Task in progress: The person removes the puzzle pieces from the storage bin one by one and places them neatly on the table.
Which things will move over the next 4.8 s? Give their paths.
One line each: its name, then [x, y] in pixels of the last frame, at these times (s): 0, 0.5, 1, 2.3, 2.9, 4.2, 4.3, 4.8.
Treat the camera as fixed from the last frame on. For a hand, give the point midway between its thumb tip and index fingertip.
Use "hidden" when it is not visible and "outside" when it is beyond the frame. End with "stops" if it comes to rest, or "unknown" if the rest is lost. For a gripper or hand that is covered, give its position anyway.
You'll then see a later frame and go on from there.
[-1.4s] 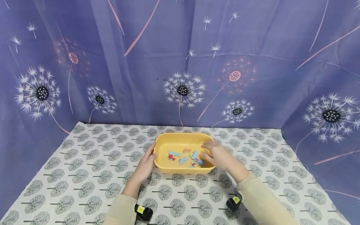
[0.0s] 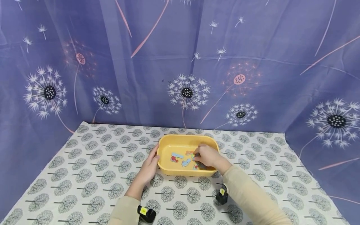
light blue puzzle piece with yellow-green patch: [195, 156] [192, 158] [190, 159] [206, 147] [216, 146] [236, 151] [237, 152] [237, 155]
right hand: [195, 158] [194, 160] [195, 160] [211, 147] [221, 147] [243, 151] stops

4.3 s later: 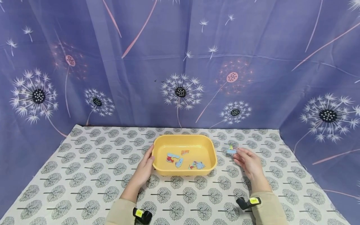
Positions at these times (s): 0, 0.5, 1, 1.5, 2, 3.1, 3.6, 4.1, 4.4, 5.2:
right hand: [238, 150] [238, 152] [243, 151] [244, 150] [241, 147] [210, 146] [201, 151] [199, 163] [203, 167] [202, 165]

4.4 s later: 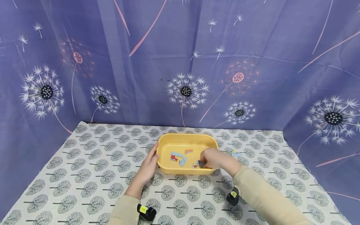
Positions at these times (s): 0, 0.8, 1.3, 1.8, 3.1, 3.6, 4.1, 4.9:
light blue puzzle piece: [202, 164] [202, 163] [202, 160] [203, 155] [239, 148] [243, 150] stops
right hand: [207, 166] [206, 164] [205, 162] [204, 156] [242, 149] [248, 150] stops

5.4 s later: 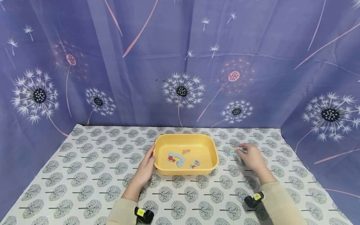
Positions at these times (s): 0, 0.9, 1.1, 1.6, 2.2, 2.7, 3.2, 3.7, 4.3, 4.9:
long blue puzzle piece with red patch: [194, 165] [194, 165] [194, 165] [194, 165] [194, 165] [194, 165] [192, 166] [187, 163] [188, 156] [196, 150]
right hand: [239, 147] [216, 146] [211, 147] [198, 152] [195, 158] [197, 163] [197, 164] [195, 161] [196, 154] [204, 147]

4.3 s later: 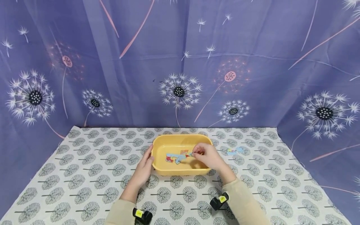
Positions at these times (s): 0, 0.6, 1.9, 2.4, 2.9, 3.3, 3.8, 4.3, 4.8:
long blue puzzle piece with red patch: [186, 156] [194, 150] [224, 144] [238, 145] [248, 148] [252, 150] stops
right hand: [194, 154] [202, 147] [232, 140] [248, 141] [258, 145] [263, 148] [264, 149] [266, 149] [256, 145]

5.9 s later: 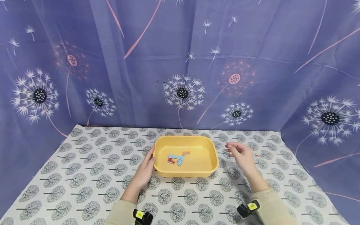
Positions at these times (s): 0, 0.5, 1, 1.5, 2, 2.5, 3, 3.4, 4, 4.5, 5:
right hand: [230, 144] [216, 146] [203, 147] [192, 149] [184, 152] [178, 153] [178, 156] [178, 158] [178, 158] [179, 157] [183, 155]

